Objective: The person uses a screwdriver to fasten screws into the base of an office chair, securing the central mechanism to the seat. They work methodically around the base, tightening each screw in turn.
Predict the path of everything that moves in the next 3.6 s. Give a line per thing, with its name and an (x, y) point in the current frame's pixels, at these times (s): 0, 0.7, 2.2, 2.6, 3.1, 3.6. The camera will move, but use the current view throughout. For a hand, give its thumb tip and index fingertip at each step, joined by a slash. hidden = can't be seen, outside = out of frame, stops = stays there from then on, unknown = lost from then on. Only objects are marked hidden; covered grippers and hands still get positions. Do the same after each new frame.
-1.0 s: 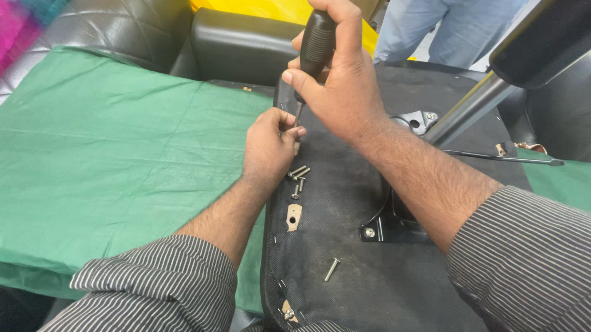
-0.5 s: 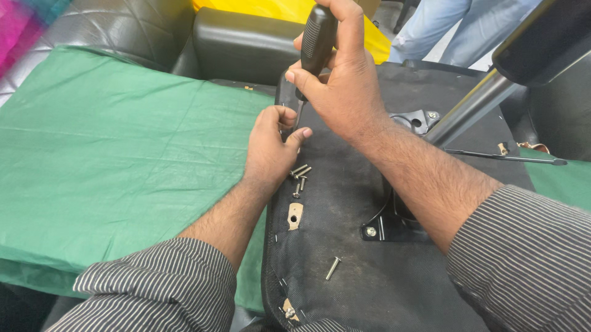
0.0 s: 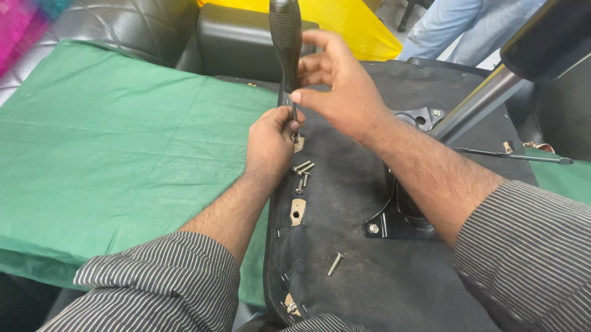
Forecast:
black-handled screwdriver: (289, 57) (299, 68) (311, 68) (311, 69) (313, 67) (300, 70)
left hand: (292, 123)/(298, 121) (297, 133)/(295, 129) stops
right hand: (297, 96)/(304, 38) (288, 109)/(295, 91) (298, 113)/(292, 100) (296, 117)/(304, 107) (301, 115)/(292, 98) (295, 120)/(293, 104)

